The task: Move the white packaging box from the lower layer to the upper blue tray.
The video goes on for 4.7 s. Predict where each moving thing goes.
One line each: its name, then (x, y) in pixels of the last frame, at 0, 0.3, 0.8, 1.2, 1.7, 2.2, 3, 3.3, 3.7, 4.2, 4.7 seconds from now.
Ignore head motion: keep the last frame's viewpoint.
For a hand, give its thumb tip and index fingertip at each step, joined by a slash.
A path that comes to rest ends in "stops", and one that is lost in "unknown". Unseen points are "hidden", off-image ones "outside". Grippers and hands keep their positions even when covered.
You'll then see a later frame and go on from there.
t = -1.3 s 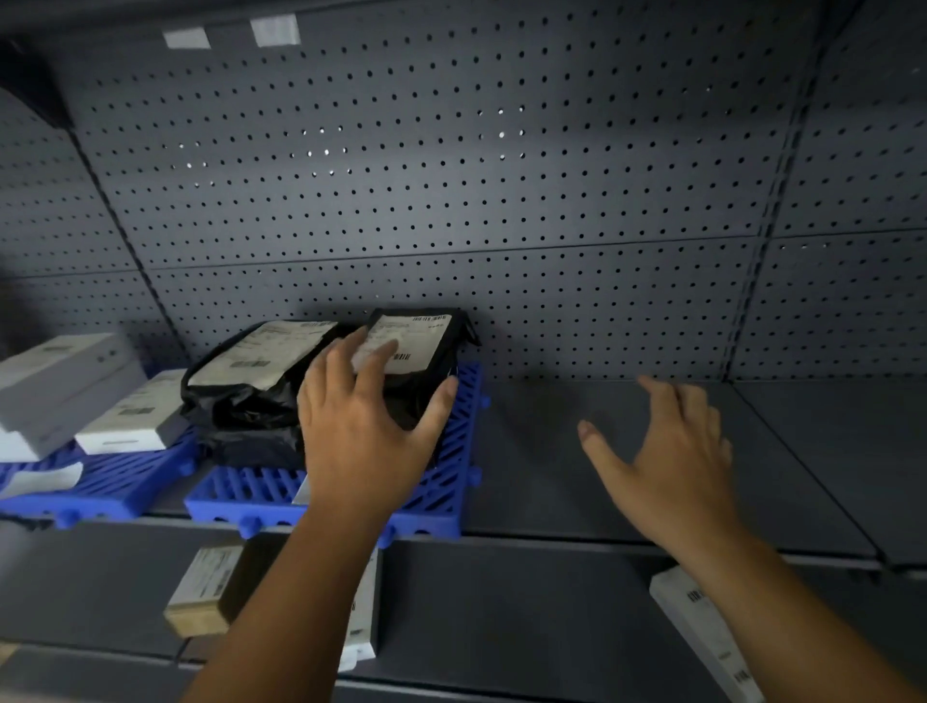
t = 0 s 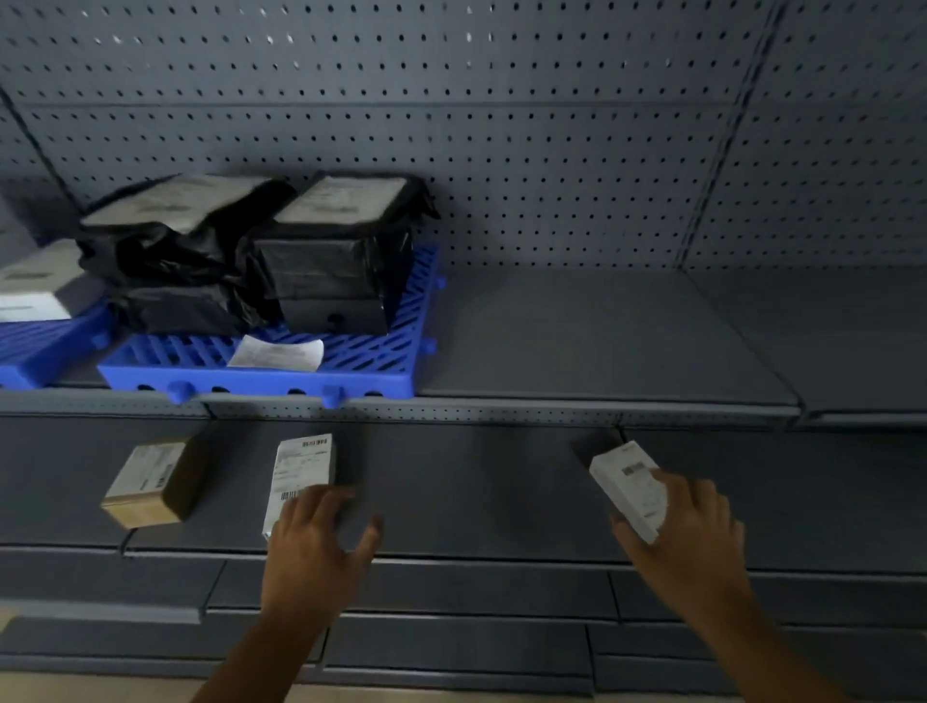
white box with blue-marked label: (300, 478) (317, 479) (311, 478) (285, 523) outside outside outside outside outside outside outside
white box with barcode label: (634, 488) (634, 491) (636, 494) (524, 500) (270, 557) outside outside outside outside outside outside
left hand: (377, 519)/(349, 497) (349, 509)/(293, 477) (340, 520)/(291, 486) (314, 589)/(257, 540) outside outside outside outside outside outside outside
right hand: (615, 524)/(660, 478) (624, 520)/(686, 482) (630, 536)/(684, 499) (524, 560)/(564, 488) (276, 618)/(328, 480) outside outside outside outside/(13, 206) outside/(49, 217) outside/(27, 222)

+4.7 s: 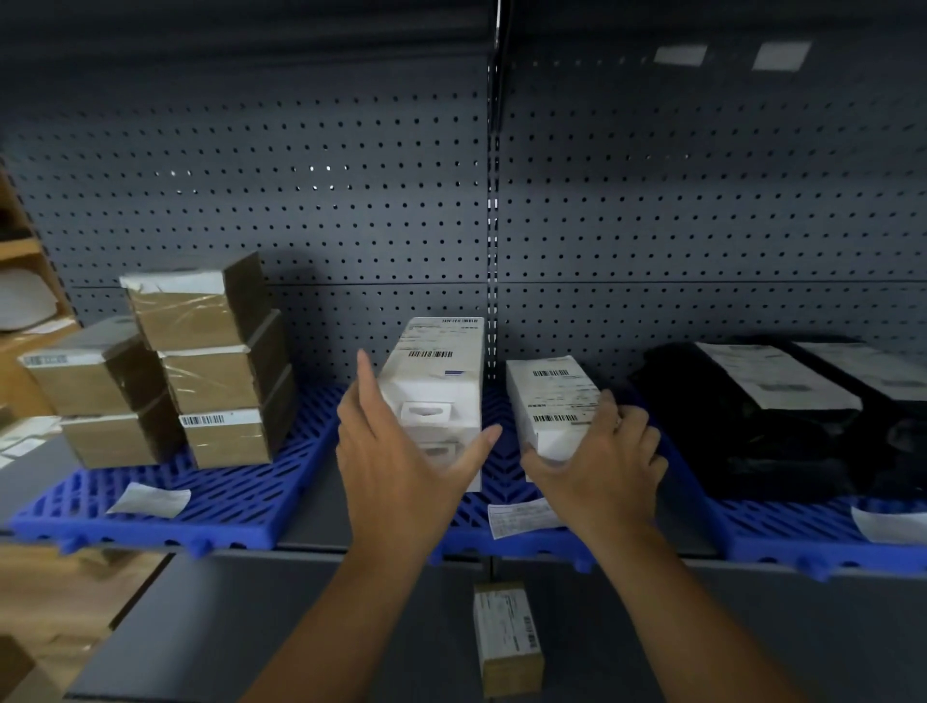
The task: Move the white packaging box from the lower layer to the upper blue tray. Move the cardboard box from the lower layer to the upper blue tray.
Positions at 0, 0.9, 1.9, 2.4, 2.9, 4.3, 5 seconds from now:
small brown cardboard box: (507, 638) (507, 638) (507, 638) (507, 638) (507, 633) (39, 515) (118, 288)
left hand: (502, 436)/(366, 355) (496, 461)/(370, 393) (455, 495)/(387, 440) (470, 684)/(452, 636) (441, 665)/(418, 631) outside outside
right hand: (523, 451)/(612, 394) (520, 452)/(610, 383) (526, 490)/(607, 423) outside/(546, 624) (482, 665)/(546, 615) outside outside/(68, 239)

